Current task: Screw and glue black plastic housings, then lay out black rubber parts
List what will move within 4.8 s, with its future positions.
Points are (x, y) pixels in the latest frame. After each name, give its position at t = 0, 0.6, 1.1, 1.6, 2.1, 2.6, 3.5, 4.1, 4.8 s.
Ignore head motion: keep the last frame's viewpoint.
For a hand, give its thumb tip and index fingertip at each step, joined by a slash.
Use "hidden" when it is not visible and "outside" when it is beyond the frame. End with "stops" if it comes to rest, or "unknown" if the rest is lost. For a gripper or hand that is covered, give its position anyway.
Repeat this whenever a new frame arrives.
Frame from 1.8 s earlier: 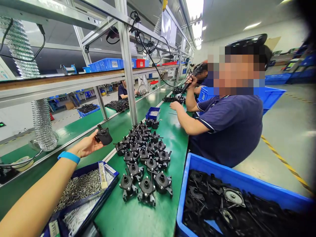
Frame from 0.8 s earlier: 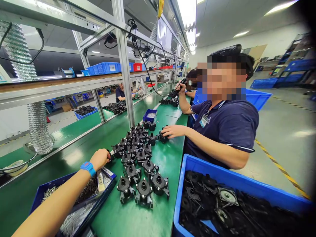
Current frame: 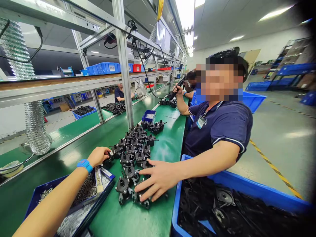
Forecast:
right hand: (151, 177)/(150, 167) (171, 168)/(169, 164) (166, 139)/(161, 136) (173, 150)/(160, 143) (146, 191)/(142, 176) (169, 129)/(165, 132) (182, 128)/(171, 128) (180, 131)/(176, 132) (171, 131)/(166, 128)

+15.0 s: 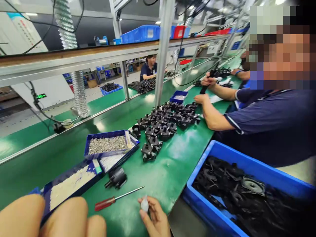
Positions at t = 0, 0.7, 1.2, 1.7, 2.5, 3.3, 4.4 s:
black plastic housing: (118, 178) (118, 178) (118, 179) (100, 212) (72, 236) outside outside
small white glue bottle: (145, 205) (143, 206) (142, 207) (140, 204) (122, 176) (109, 182) (109, 182)
right hand: (143, 213)/(142, 202) (141, 210)/(144, 199) (139, 210)/(144, 199) (138, 208)/(143, 197) (121, 179)/(125, 174) outside/(87, 229) outside

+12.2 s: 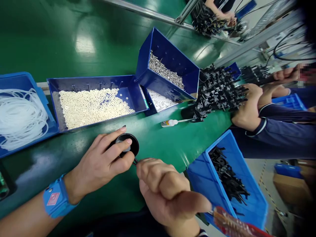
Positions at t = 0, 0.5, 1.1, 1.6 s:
black plastic housing: (126, 147) (124, 143) (122, 142) (119, 152)
red-handled screwdriver: (215, 214) (218, 203) (215, 204) (196, 131)
left hand: (124, 153)/(132, 156) (122, 151)/(132, 151) (121, 151)/(129, 149) (122, 158)/(127, 161)
right hand: (218, 203)/(170, 197) (213, 196)/(173, 195) (217, 207)/(169, 195) (183, 150)/(176, 154)

